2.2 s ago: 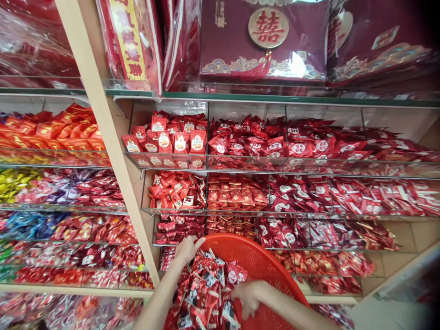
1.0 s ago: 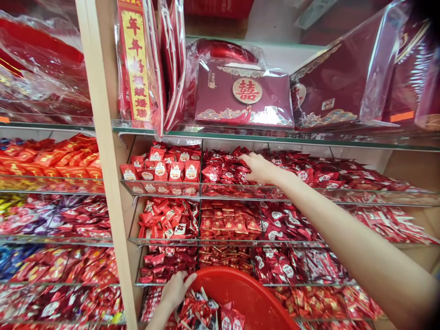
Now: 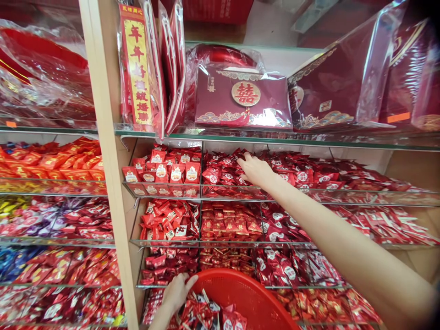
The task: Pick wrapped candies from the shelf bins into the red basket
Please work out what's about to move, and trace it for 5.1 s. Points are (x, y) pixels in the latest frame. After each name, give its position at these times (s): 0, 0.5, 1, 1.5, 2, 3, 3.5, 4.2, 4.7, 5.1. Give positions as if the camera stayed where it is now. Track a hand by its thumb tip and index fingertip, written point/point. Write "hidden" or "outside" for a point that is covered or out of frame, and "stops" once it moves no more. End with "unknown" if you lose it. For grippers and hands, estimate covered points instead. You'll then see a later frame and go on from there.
red plastic basket: (230, 309) (230, 307) (230, 307) (231, 311) (235, 328) outside outside outside (230, 310) (228, 306)
handful of red wrapped candies: (243, 159) (240, 157) (239, 154) (239, 156) (233, 236) (236, 321) hidden hidden hidden hidden
right hand: (242, 174)/(239, 163) (238, 164)/(243, 159) (239, 162)/(244, 158) (240, 165)/(240, 158) (236, 252)/(229, 234) (237, 329)/(239, 329) unknown

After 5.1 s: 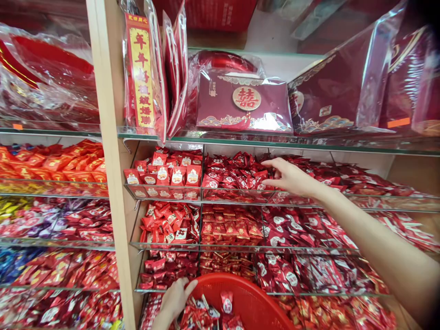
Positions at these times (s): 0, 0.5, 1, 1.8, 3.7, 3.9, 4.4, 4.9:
red plastic basket: (228, 311) (228, 309) (228, 310) (228, 313) outside stops
handful of red wrapped candies: hidden (258, 176) (256, 176) (255, 177) (232, 326) (232, 325) (235, 324) (237, 320)
right hand: (264, 180)/(262, 164) (253, 186)/(252, 173) (251, 189)/(256, 181) (253, 188)/(251, 177) outside/(226, 321) outside/(229, 316) (233, 320)/(235, 310) (239, 308)/(235, 301)

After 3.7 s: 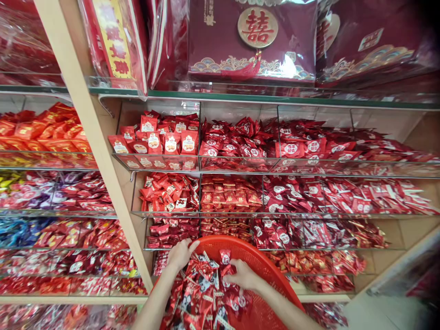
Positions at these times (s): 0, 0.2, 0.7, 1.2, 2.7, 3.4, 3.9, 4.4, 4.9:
red plastic basket: (230, 295) (231, 297) (231, 297) (231, 297) (231, 297) (231, 297) (230, 296) (228, 270) (227, 264)
right hand: (224, 281)/(224, 270) (226, 279)/(227, 267) (230, 270)/(232, 262) (236, 261)/(232, 256) (239, 266)/(233, 265) (239, 274)/(232, 267) (230, 271)/(224, 268) (235, 223)/(227, 218) (249, 138)/(250, 118)

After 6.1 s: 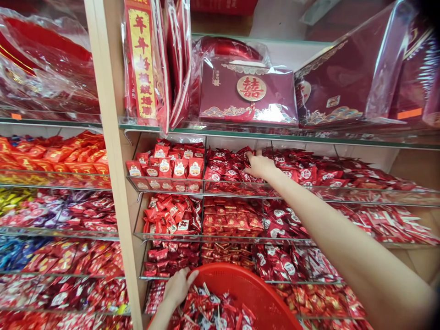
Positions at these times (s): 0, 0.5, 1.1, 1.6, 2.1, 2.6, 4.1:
red plastic basket: (230, 306) (231, 306) (230, 305) (229, 300) (233, 316) outside outside
handful of red wrapped candies: (250, 157) (249, 157) (248, 151) (247, 148) (263, 191) (235, 301) (241, 313)
right hand: (245, 169)/(247, 155) (246, 168)/(247, 156) (247, 162)/(243, 152) (249, 161)/(238, 152) (251, 201)/(251, 181) (232, 291)/(231, 282) (237, 311)/(234, 297)

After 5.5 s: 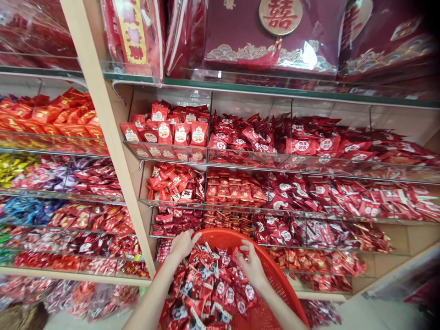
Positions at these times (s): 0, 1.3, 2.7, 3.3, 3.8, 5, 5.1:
red plastic basket: (232, 291) (229, 261) (226, 257) (226, 257) (227, 257) (227, 260) (226, 263)
handful of red wrapped candies: hidden hidden (241, 136) (243, 138) (255, 134) (269, 118) (271, 119)
right hand: (239, 253)/(241, 242) (260, 160)/(252, 156) (229, 147)/(236, 129) (239, 147)/(239, 132) (246, 139)/(249, 134) (262, 109)/(263, 111) (266, 107)/(264, 109)

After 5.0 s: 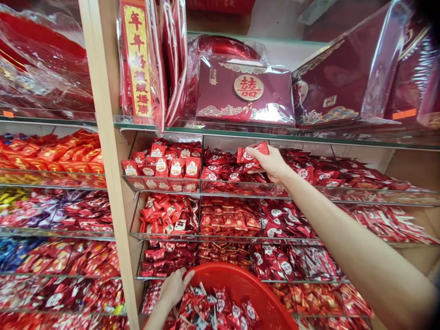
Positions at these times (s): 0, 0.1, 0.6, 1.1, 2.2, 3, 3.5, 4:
red plastic basket: (225, 306) (225, 309) outside outside outside outside stops
handful of red wrapped candies: (252, 156) (253, 158) (236, 289) (234, 305) (240, 293) (240, 287) (231, 297) (244, 288)
right hand: (245, 149)/(247, 149) (248, 149)/(247, 149) (235, 269)/(228, 274) (233, 289)/(229, 291) (236, 289)/(235, 284) (236, 282)/(238, 273) (228, 298)/(224, 288) (238, 286)/(235, 282)

